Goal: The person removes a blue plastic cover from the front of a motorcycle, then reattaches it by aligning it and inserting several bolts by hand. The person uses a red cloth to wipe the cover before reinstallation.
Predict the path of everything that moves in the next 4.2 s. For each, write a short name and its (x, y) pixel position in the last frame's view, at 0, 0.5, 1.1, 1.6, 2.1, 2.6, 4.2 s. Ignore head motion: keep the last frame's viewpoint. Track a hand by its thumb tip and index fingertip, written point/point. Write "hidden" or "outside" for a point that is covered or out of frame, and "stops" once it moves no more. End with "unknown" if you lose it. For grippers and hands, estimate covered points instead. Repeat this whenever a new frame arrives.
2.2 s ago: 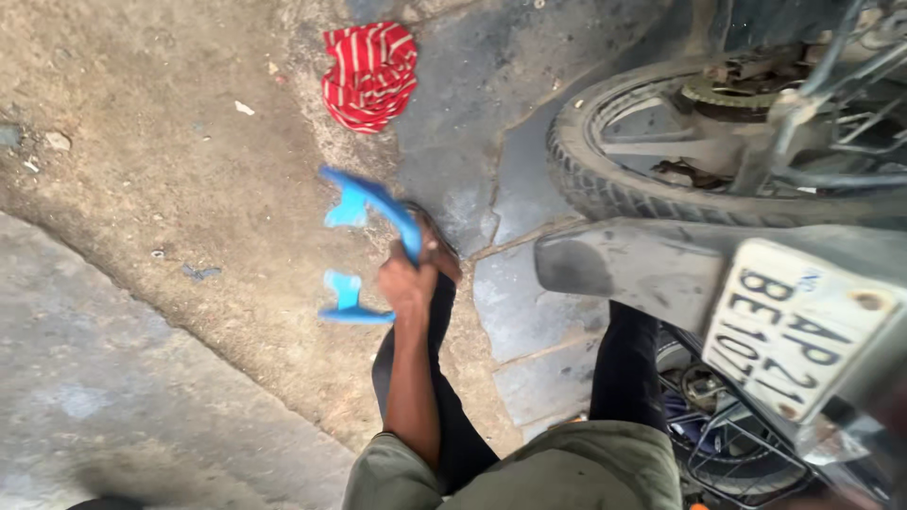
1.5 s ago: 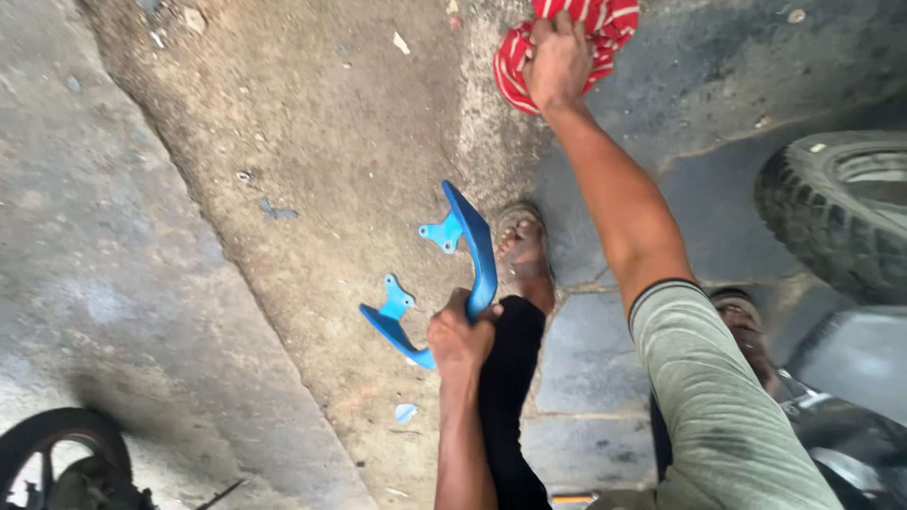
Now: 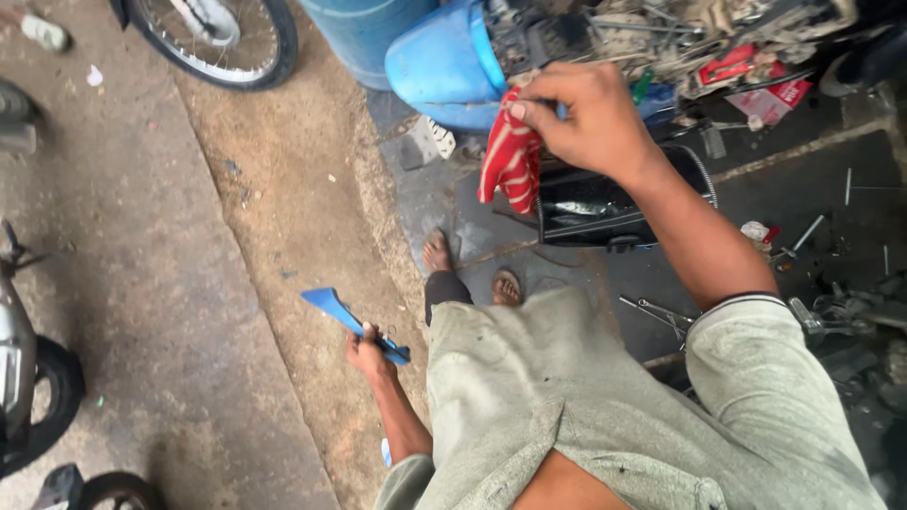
blue motorcycle grab rail: (351, 320) (370, 276) (404, 198) (420, 54) (416, 65) (420, 68) (415, 84)
red cloth with white stripes: (510, 156) (293, 149) (624, 319) stops
rusty flat metal bracket: (515, 127) (515, 127) (515, 127) (515, 127) (511, 147) (508, 166) (495, 195)
left hand: (365, 316)/(364, 317) (388, 256)/(388, 257) (429, 239)/(414, 218) (456, 133)/(475, 125) (429, 120)/(463, 76) (440, 87)/(438, 89) (438, 99)/(429, 102)
right hand: (512, 109)/(516, 100) (384, 219)/(362, 226) (607, 127)/(572, 115) (548, 143)/(551, 147) (516, 163)/(518, 168) (502, 180)/(517, 171) (503, 196)/(502, 193)

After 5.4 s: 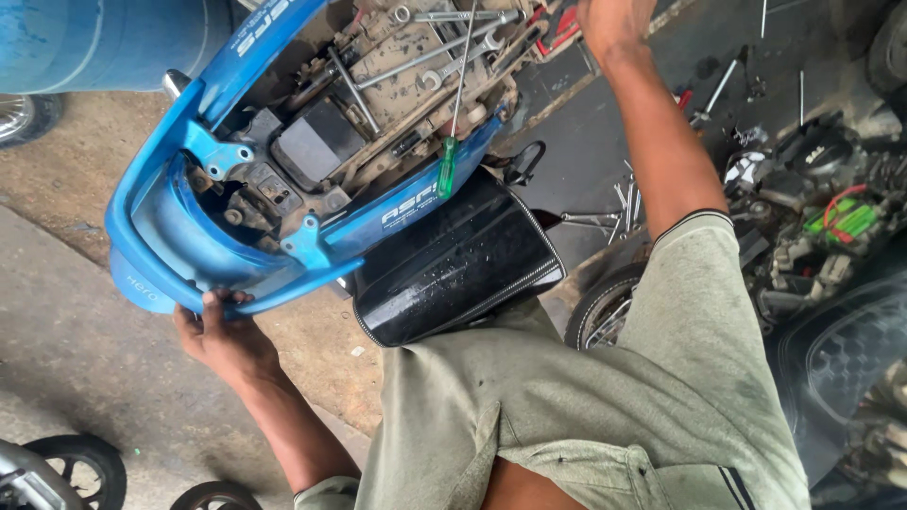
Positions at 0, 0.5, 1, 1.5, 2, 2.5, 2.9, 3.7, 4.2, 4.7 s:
blue motorcycle grab rail: (149, 269) (161, 273) (172, 270) (209, 269) (231, 259) (265, 240) (263, 244) (243, 265) (230, 244) (203, 189)
small silver bolt: hidden hidden hidden (372, 196) (316, 194) (304, 170) (307, 173) (306, 213) hidden hidden
rusty flat metal bracket: hidden hidden hidden hidden (308, 257) (368, 260) (374, 270) (378, 270) (356, 254) (335, 240)
left hand: (209, 293)/(190, 282) (225, 302)/(200, 290) (220, 295)/(217, 286) (263, 278)/(242, 276) (286, 276)/(259, 261) (388, 267)/(363, 259) (377, 281)/(368, 272) (382, 278)/(378, 277) (380, 280)/(382, 269) (344, 240)/(348, 232)

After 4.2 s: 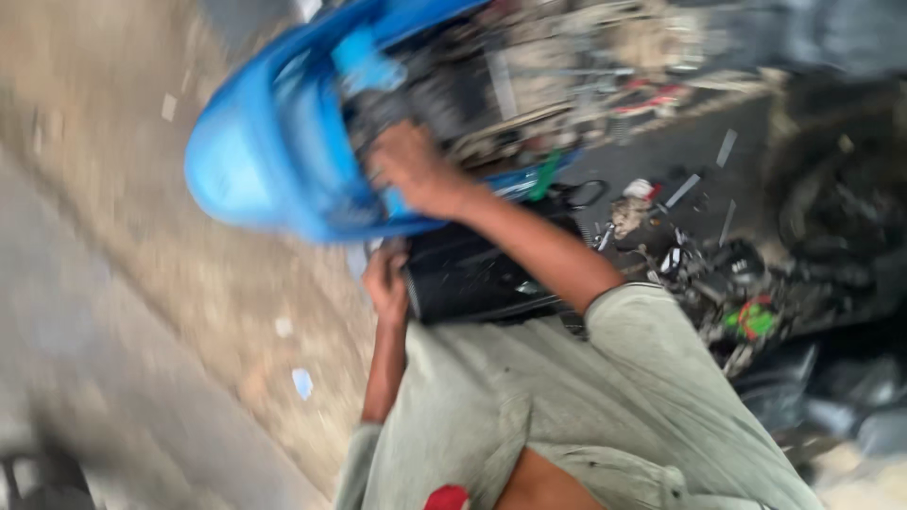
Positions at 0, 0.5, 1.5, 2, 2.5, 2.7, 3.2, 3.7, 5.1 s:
blue motorcycle grab rail: (288, 170) (285, 104) (262, 134) (282, 149) (306, 165) (332, 162) (340, 158) (324, 168) (314, 183)
small silver bolt: hidden hidden hidden (410, 144) (395, 170) (400, 167) (412, 167) (418, 165) (407, 171)
rusty flat metal bracket: (385, 226) (364, 204) (368, 199) (403, 217) hidden hidden hidden (411, 231) (412, 241)
left hand: (392, 259)/(399, 249) (371, 208)/(375, 201) (374, 210)/(379, 202) (408, 229)/(406, 223) (398, 214)/(367, 197) (409, 212)/(383, 197) (411, 224)/(389, 201) (428, 243)/(408, 220) (411, 251)/(403, 237)
right hand: (384, 175)/(376, 165) (346, 152)/(348, 131) (357, 122)/(366, 111) (420, 150)/(418, 136) (412, 175)/(402, 164) (413, 174)/(404, 162) (421, 175)/(417, 159) (419, 168)/(422, 160) (412, 177)/(410, 164)

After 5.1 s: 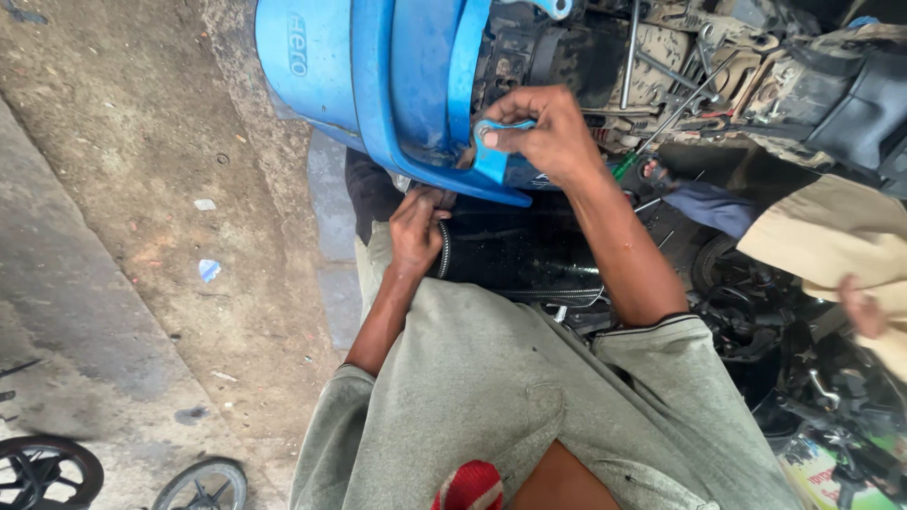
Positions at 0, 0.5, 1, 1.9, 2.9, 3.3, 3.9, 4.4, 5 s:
blue motorcycle grab rail: (373, 99) (383, 101) (381, 94) (386, 96) (393, 111) (403, 86) (382, 82) (387, 73) (394, 48)
left hand: (437, 207)/(440, 193) (434, 208)/(448, 193) (437, 193)/(436, 183) (449, 192)/(444, 176) (419, 198)/(412, 191) (425, 121)/(425, 137) (408, 112)/(404, 130) (411, 100)/(408, 110) (418, 88)/(410, 98)
right hand: (486, 139)/(488, 123) (489, 140)/(489, 121) (487, 134)/(486, 114) (483, 150)/(487, 127) (491, 149)/(503, 139) (485, 135)/(492, 142) (499, 170)/(506, 148) (482, 138)/(487, 136) (479, 137)/(479, 121)

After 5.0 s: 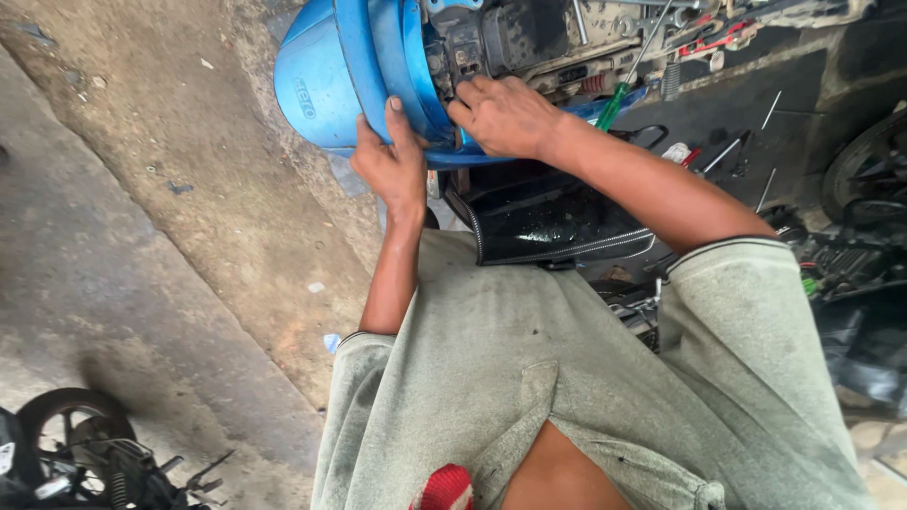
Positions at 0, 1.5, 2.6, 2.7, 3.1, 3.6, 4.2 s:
blue motorcycle grab rail: (368, 78) (372, 92) (369, 186) (369, 193) (387, 235) (386, 250) (383, 248)
left hand: (395, 99)/(398, 113) (409, 121)/(393, 119) (488, 241)/(491, 233) (492, 241)/(495, 233) (476, 244)/(478, 232) (478, 230)/(481, 216) (487, 233)/(491, 214)
right hand: (471, 126)/(466, 113) (478, 129)/(473, 116) (480, 173)/(475, 153) (479, 172)/(470, 150) (474, 173)/(475, 162) (478, 173)/(489, 175) (480, 170)/(495, 172)

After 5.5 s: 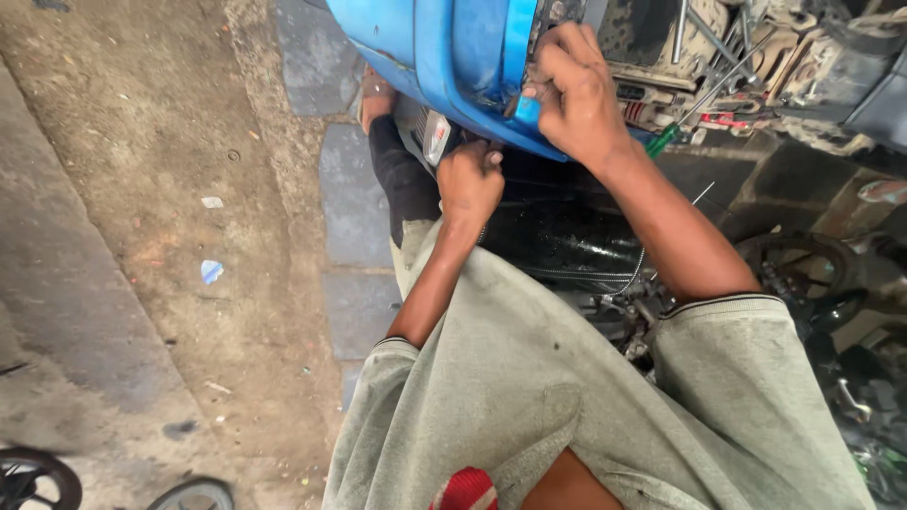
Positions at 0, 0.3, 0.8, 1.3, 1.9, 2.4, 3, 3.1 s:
blue motorcycle grab rail: (435, 57) (464, 54) (473, 54) (494, 65) (561, 78) (546, 77) (474, 46) (475, 47)
rusty flat metal bracket: (493, 146) (494, 145) (496, 142) (498, 140) (519, 106) (520, 119) (506, 146) (506, 151)
left hand: (492, 152)/(492, 149) (506, 136)/(483, 127) (512, 122)/(490, 117) (493, 158)/(497, 144) (506, 130)/(505, 127) (514, 140)/(515, 134) (503, 159)/(509, 148) (501, 161)/(507, 152)
right hand: (534, 85)/(543, 80) (535, 77)/(548, 71) (513, 154)/(544, 67) (512, 127)/(549, 61) (536, 116)/(581, 42) (533, 123)/(577, 51) (515, 137)/(556, 62) (509, 137)/(553, 62)

